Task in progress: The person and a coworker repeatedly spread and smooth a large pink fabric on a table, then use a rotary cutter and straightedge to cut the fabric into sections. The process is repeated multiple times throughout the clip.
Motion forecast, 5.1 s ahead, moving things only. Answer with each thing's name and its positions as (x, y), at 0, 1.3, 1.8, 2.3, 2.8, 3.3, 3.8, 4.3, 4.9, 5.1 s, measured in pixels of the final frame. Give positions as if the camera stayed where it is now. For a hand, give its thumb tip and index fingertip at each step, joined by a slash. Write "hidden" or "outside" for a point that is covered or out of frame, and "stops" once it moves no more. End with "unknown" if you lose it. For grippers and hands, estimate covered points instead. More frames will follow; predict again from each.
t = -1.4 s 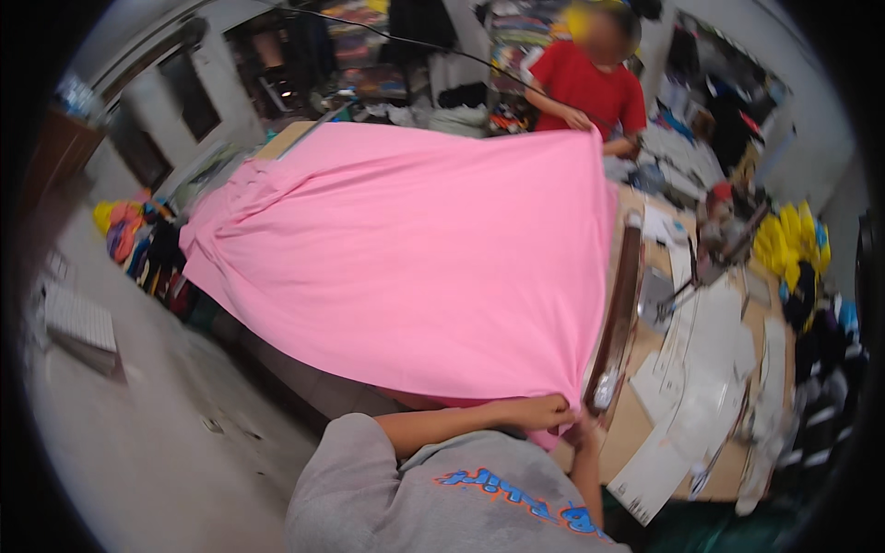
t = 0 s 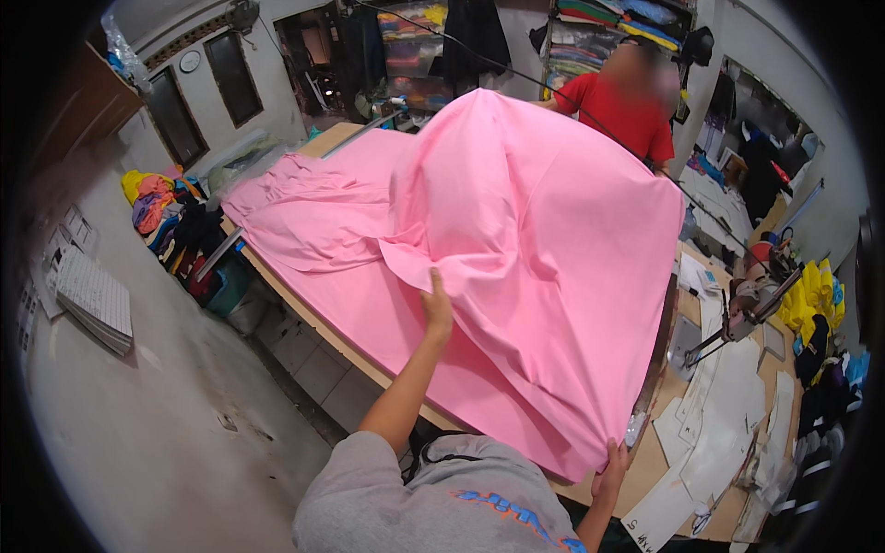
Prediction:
large pink fabric: (491, 256) (479, 296) (474, 297) (471, 296) (460, 297) (458, 297) (471, 303) (499, 303) (460, 291) (460, 291)
left hand: (436, 268)/(440, 267) (365, 331)/(364, 349) (365, 335)/(366, 351) (366, 340)/(364, 355) (365, 340)/(361, 352) (363, 336)/(361, 348) (360, 343)/(357, 351) (445, 365)/(439, 346) (443, 378)/(435, 358) (450, 374)/(443, 353)
right hand: (617, 439)/(618, 427) (586, 467)/(584, 475) (590, 472)/(585, 480) (589, 473)/(583, 483) (588, 477)/(581, 488) (588, 475)/(581, 486) (588, 476)/(585, 486) (527, 415)/(542, 401) (608, 432)/(635, 417) (616, 425)/(643, 410)

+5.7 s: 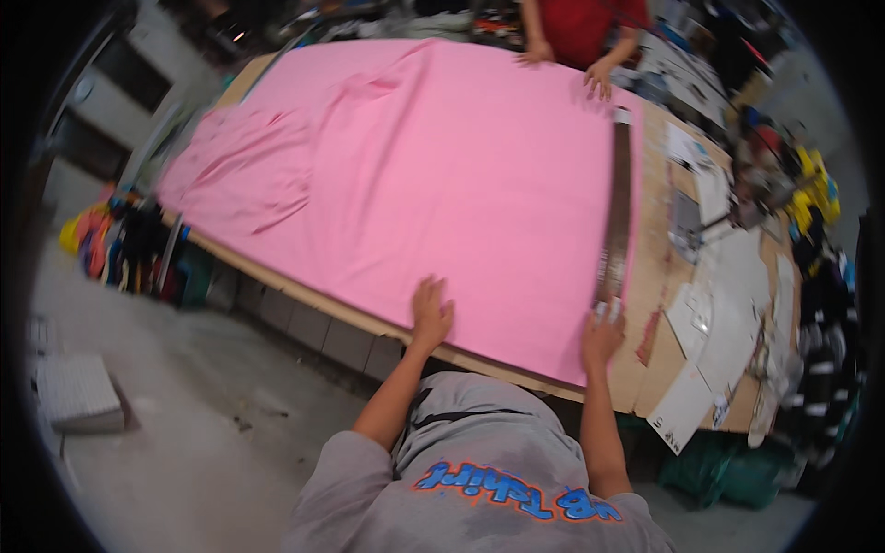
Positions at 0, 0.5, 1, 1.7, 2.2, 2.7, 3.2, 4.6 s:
large pink fabric: (422, 194) (353, 197) (341, 175) (296, 163) (243, 162) (248, 148) (278, 170) (251, 180)
long brown weight bar: (618, 214) (572, 202) stops
left hand: (444, 301)/(436, 280) (277, 246)/(279, 248) (260, 215)/(265, 228) (228, 216)/(238, 222) (194, 201)/(205, 210) (156, 204)/(165, 202) (180, 202)/(186, 208) (183, 219)/(186, 232)
right hand: (593, 310)/(613, 293) (545, 401)/(561, 395) (382, 413)/(393, 409) (337, 373)/(340, 367) (306, 225)/(315, 230) (271, 235)/(279, 232) (285, 265)/(290, 271) (277, 270)/(284, 281)

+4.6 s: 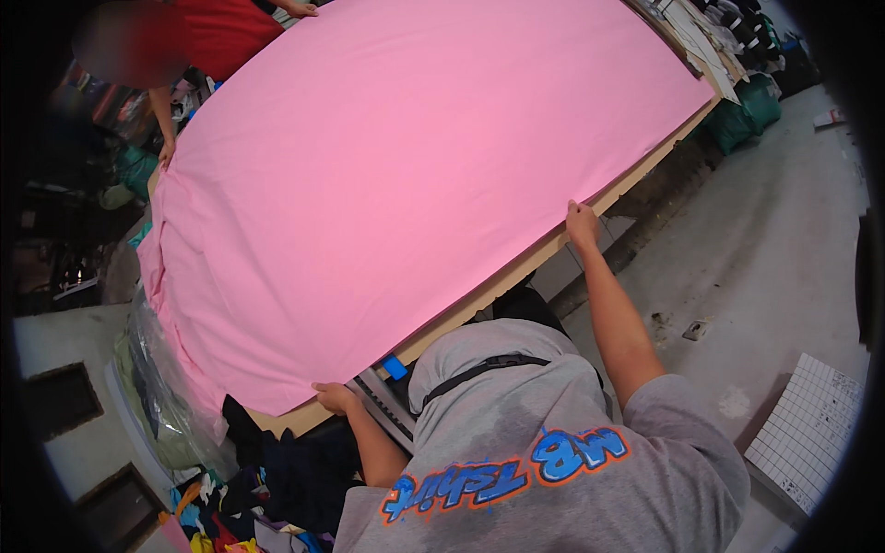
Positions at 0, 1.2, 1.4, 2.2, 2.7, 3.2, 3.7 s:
large pink fabric: (394, 187) (453, 135) (466, 123) (407, 134) stops
left hand: (313, 383)/(330, 391) (379, 365)/(376, 360) (445, 348)/(447, 347) (487, 338)/(485, 338) (494, 332)/(493, 333) (463, 327)/(464, 324) (367, 361)/(339, 374)
right hand: (572, 201)/(573, 211) (597, 173)/(593, 179) (625, 159)/(623, 161) (587, 244)/(585, 241) (578, 233)/(574, 236) (573, 233)/(572, 236) (548, 264)/(546, 265)

